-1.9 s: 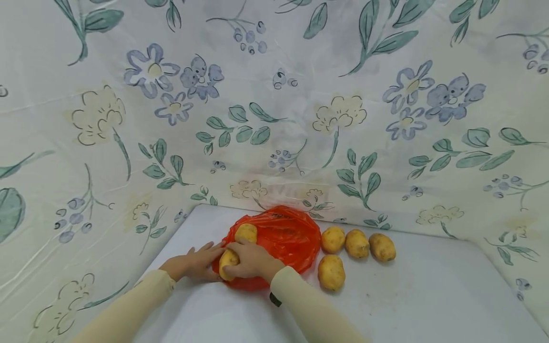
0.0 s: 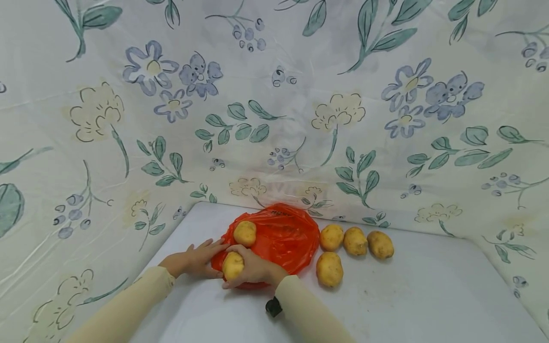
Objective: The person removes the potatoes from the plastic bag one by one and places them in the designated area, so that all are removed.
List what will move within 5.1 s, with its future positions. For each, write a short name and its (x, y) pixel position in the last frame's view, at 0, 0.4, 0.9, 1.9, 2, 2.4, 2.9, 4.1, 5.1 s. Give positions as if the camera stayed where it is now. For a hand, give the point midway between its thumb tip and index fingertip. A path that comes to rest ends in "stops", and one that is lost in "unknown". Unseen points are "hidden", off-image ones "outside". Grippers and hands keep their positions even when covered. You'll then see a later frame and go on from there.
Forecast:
oval yellow potato: (233, 267) (234, 267) (234, 267) (234, 265) (235, 263) (240, 260) (250, 256) (318, 241) (351, 250)
right hand: (212, 266) (215, 265) (215, 267) (215, 265) (216, 264) (221, 260) (229, 255) (295, 241) (328, 248)

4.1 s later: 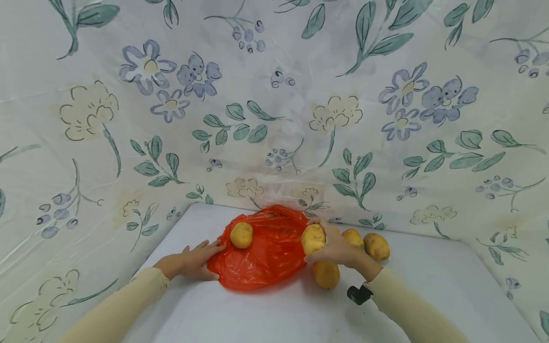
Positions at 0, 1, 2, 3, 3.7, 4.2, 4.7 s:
oval yellow potato: (314, 240) (347, 250) (354, 262) (353, 271) stops
right hand: (292, 240) (324, 248) (331, 260) (330, 268) stops

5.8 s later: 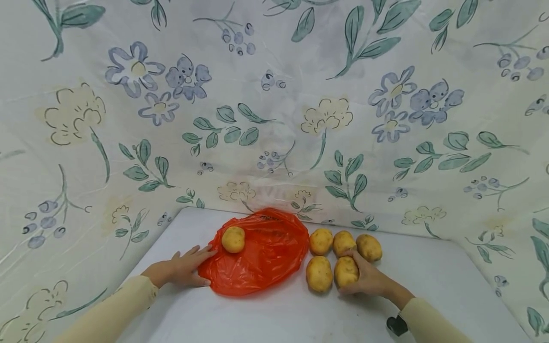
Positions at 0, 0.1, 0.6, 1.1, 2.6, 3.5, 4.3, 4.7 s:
right hand: (325, 268) (325, 268) (324, 265) (325, 264) (350, 247) (316, 227) (274, 220) (260, 219)

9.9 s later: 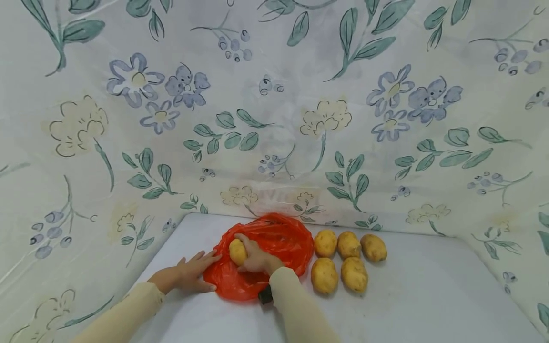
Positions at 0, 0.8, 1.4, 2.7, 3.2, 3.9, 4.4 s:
round yellow potato: (238, 252) (237, 257) (235, 267) (240, 249) (250, 245) (275, 238) hidden
right hand: (223, 250) (220, 257) (218, 268) (218, 250) (228, 244) (253, 238) unknown

